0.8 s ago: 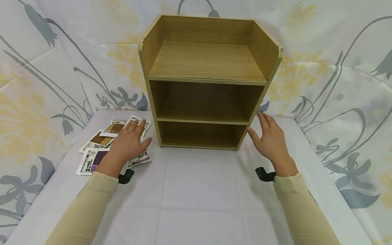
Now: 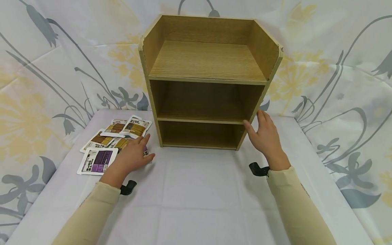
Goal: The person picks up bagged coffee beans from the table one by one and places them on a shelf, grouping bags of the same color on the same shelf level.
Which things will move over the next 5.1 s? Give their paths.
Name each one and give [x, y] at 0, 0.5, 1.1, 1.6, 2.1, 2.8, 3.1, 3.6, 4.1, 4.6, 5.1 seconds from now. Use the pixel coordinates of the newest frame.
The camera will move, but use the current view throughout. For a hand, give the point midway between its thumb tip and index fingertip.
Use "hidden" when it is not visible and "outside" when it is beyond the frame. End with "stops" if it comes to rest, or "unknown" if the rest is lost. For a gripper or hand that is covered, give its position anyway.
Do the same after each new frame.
purple and white coffee bag: [142, 152] [142, 152] [140, 152] [140, 149] [140, 146] [136, 140] [139, 138] [150, 134] [155, 128] [161, 120] [166, 108]
left hand: [154, 144] [152, 152] [146, 156] [144, 155] [144, 149] [142, 143] [142, 140] [145, 135] [149, 129] [153, 121] [154, 106]

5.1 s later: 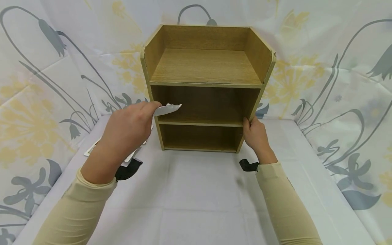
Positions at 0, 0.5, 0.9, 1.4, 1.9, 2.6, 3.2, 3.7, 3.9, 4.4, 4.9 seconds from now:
purple and white coffee bag: [164, 110] [166, 95] [169, 83] [175, 77] [180, 76] [179, 71] [181, 67] stops
left hand: [154, 109] [155, 94] [156, 82] [164, 75] [171, 76] [181, 76] [184, 75] [184, 72] [181, 72] [176, 78] [169, 90]

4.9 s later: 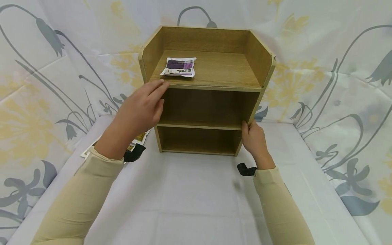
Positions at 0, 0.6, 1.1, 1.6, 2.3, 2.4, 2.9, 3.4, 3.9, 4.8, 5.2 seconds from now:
purple and white coffee bag: hidden hidden [105, 169] [105, 169] [105, 169] [105, 169] [105, 169] [105, 169] [102, 159] [95, 158] [91, 156]
left hand: [168, 92] [153, 110] [143, 120] [134, 127] [123, 142] [122, 143] [119, 150] [115, 160] [112, 165] [103, 166] [98, 162]

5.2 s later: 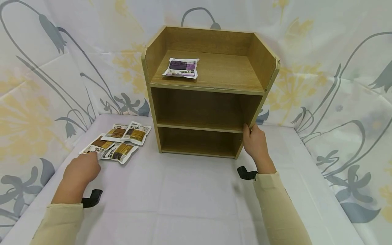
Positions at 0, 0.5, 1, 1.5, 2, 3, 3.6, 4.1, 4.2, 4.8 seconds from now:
purple and white coffee bag: [91, 157] [98, 156] [105, 153] [112, 150] [126, 146] [157, 134] [171, 127] [185, 115] [188, 113] [199, 99]
left hand: [97, 162] [98, 156] [103, 147] [107, 145] [124, 137] [151, 124] [165, 116] [178, 107] [180, 106] [189, 95]

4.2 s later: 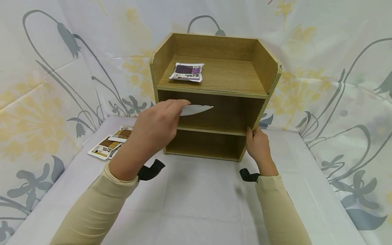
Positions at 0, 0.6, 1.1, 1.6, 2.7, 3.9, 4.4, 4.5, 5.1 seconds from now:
purple and white coffee bag: [192, 110] [201, 99] [209, 90] [215, 86] [229, 84] [230, 79] stops
left hand: [185, 107] [193, 97] [200, 89] [204, 85] [223, 86] [236, 84] stops

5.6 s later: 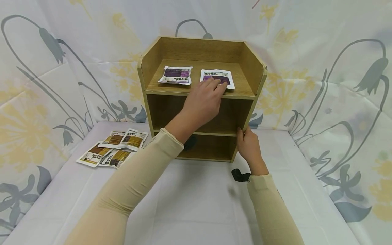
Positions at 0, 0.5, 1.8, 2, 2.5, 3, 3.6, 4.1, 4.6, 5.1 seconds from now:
left hand: [224, 89] [216, 94] [176, 114] [167, 115] [146, 123] [133, 129] [128, 141] [129, 147] [130, 152] [133, 155]

